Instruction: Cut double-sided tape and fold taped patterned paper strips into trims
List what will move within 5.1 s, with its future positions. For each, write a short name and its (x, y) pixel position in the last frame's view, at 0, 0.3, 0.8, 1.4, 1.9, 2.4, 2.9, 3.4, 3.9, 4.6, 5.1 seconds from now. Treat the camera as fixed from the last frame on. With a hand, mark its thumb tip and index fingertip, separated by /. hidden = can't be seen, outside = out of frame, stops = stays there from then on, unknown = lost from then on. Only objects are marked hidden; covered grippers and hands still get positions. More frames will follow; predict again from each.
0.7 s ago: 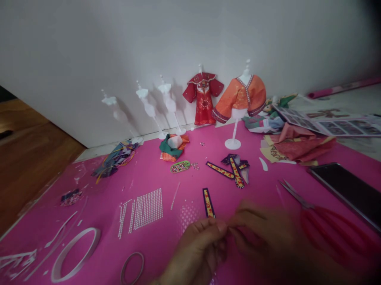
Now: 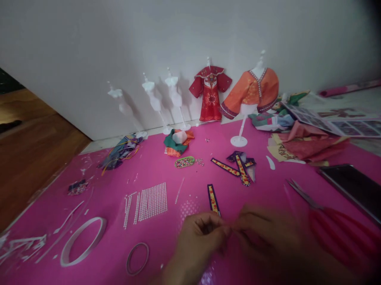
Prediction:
left hand: (233, 229)/(228, 237) (233, 231)/(228, 239) (233, 233)/(228, 241) (228, 232)/(224, 225) (233, 233)/(224, 213) (232, 230)/(219, 214) (232, 231)/(220, 215) (232, 231)/(218, 212) (221, 216)/(207, 201) (230, 229)/(217, 208) (228, 228)/(214, 207)
right hand: (239, 228)/(239, 245) (237, 227)/(234, 239) (237, 227)/(238, 238) (228, 227)/(231, 231) (230, 221)/(228, 227) (229, 225)/(231, 232) (235, 228)/(232, 238) (236, 227)/(232, 237) (234, 219)/(232, 226) (234, 217)/(231, 224) (235, 218)/(233, 227)

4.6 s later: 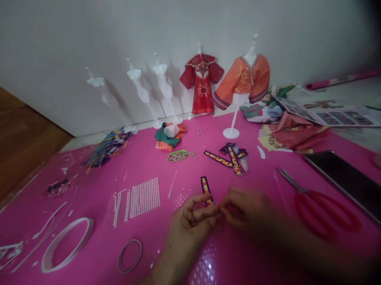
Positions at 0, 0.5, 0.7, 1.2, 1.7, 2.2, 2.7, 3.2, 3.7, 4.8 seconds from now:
left hand: (223, 217)/(210, 198) (222, 216)/(207, 198) (221, 217)/(207, 198) (221, 216)/(206, 197) (220, 216)/(206, 196) (222, 218)/(206, 195) (225, 223)/(209, 196) (222, 217)/(206, 193) stops
right hand: (227, 205)/(225, 213) (228, 207)/(226, 216) (229, 208)/(227, 215) (229, 211)/(226, 216) (226, 220)/(218, 223) (224, 220)/(220, 225) (229, 222)/(226, 231) (229, 219)/(221, 224) (227, 220)/(225, 226) (225, 217)/(223, 225)

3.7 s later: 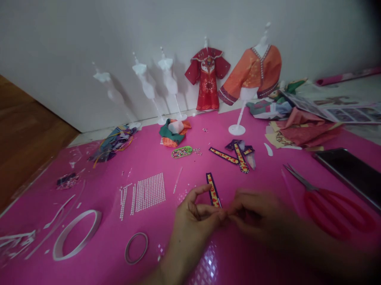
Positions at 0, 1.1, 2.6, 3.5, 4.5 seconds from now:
left hand: (231, 209)/(211, 187) (231, 211)/(211, 188) (230, 216)/(211, 188) (232, 218)/(215, 191) (227, 211)/(211, 188)

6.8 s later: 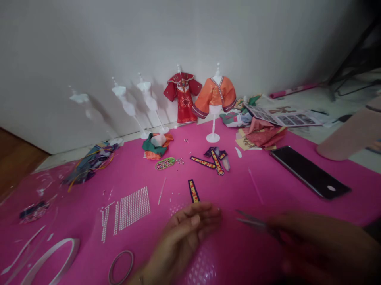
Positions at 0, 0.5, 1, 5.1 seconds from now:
red-handled scissors: (280, 234) (261, 228) (259, 224) (222, 213)
right hand: (288, 250)/(270, 225) (270, 234)/(252, 220) (269, 232)/(252, 221) (249, 212)/(232, 217)

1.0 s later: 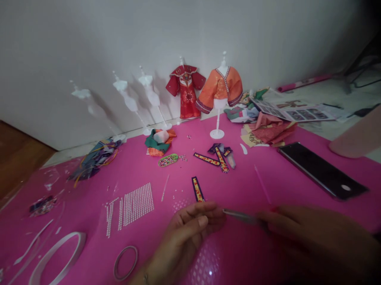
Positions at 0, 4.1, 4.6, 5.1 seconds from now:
red-handled scissors: (268, 225) (226, 211) stops
right hand: (277, 232)/(258, 220) (255, 210)/(236, 215) (253, 210)/(237, 216) (250, 211)/(240, 217)

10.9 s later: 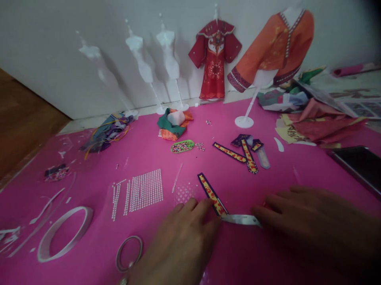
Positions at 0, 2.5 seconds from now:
navy-edged yellow patterned strip: (213, 196) (224, 200)
left hand: (216, 233)/(224, 227) (221, 225)/(221, 231)

